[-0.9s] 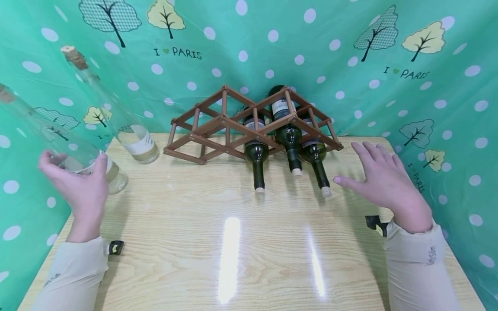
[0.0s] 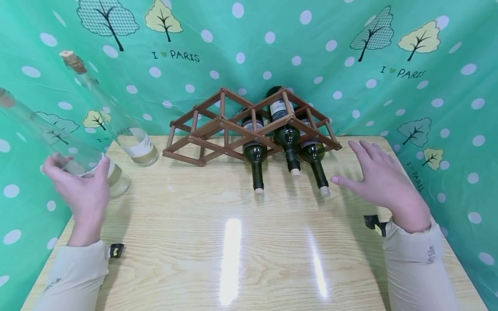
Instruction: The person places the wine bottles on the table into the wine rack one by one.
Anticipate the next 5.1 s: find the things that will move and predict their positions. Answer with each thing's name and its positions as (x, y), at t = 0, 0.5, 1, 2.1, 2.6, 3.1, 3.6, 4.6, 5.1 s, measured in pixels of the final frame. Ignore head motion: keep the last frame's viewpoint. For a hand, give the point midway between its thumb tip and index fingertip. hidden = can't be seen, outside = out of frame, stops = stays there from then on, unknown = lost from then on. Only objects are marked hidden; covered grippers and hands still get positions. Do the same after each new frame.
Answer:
clear glass wine bottle with cork: (68, 152) (66, 146) (78, 140) (105, 137) (134, 138) (161, 145) (185, 154) (201, 161) (212, 154)
left hand: (76, 153) (78, 149) (89, 143) (132, 141) (162, 144) (189, 152) (210, 159) (223, 164) (224, 162)
right hand: (341, 158) (340, 156) (334, 155) (295, 161) (276, 166) (255, 169) (244, 171) (251, 168) (262, 161)

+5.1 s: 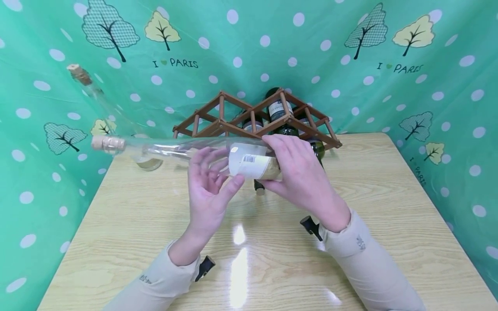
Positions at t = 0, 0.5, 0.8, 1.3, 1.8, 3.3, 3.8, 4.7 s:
clear glass wine bottle with cork: (209, 155) (222, 146) (229, 142) (236, 142) (238, 151) (231, 176) (230, 179) (223, 184)
left hand: (222, 162) (213, 166) (209, 170) (202, 175) (203, 178) (222, 180) (220, 181) (213, 185)
right hand: (259, 161) (270, 153) (276, 149) (281, 149) (280, 152) (268, 169) (267, 171) (262, 172)

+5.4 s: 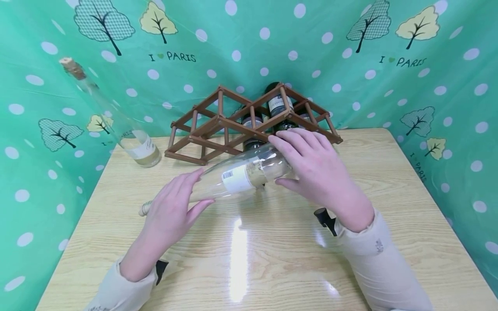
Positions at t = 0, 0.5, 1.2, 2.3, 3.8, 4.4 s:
clear glass wine bottle with cork: (216, 183) (205, 186) (198, 187) (199, 192) (208, 187) (214, 186)
left hand: (205, 186) (194, 191) (186, 195) (191, 201) (203, 204) (211, 203)
right hand: (270, 162) (279, 156) (292, 152) (313, 148) (333, 147) (333, 147)

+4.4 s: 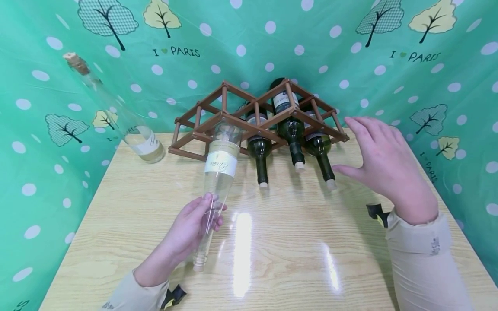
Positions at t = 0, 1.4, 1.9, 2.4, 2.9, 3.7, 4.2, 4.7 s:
clear glass wine bottle with cork: (217, 184) (225, 171) (226, 165) (227, 156) (227, 151) (227, 145) (227, 140) (227, 137)
left hand: (214, 200) (224, 189) (225, 182) (228, 172) (228, 166) (227, 158) (228, 155) (227, 151)

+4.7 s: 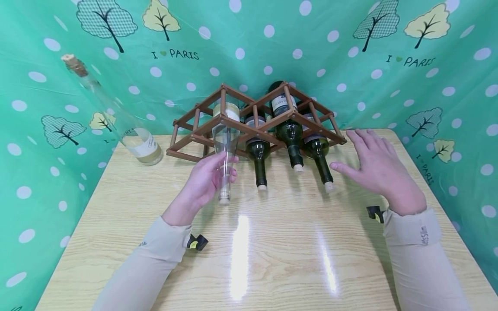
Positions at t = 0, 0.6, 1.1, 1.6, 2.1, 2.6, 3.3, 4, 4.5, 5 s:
left hand: (226, 153) (226, 148) (225, 147) (225, 146) (225, 145) (225, 144) (224, 143) (224, 143) (224, 145) (219, 155)

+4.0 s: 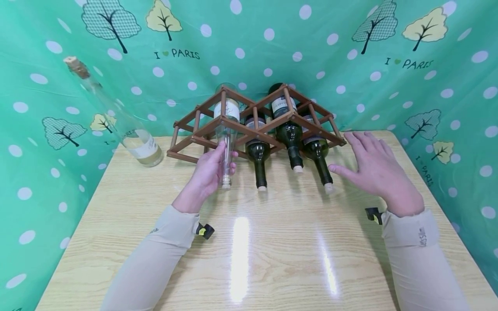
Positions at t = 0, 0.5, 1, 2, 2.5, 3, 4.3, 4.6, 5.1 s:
left hand: (225, 143) (224, 146) (220, 155) (214, 156) (205, 154) (187, 151) (136, 141) (128, 139) (123, 135)

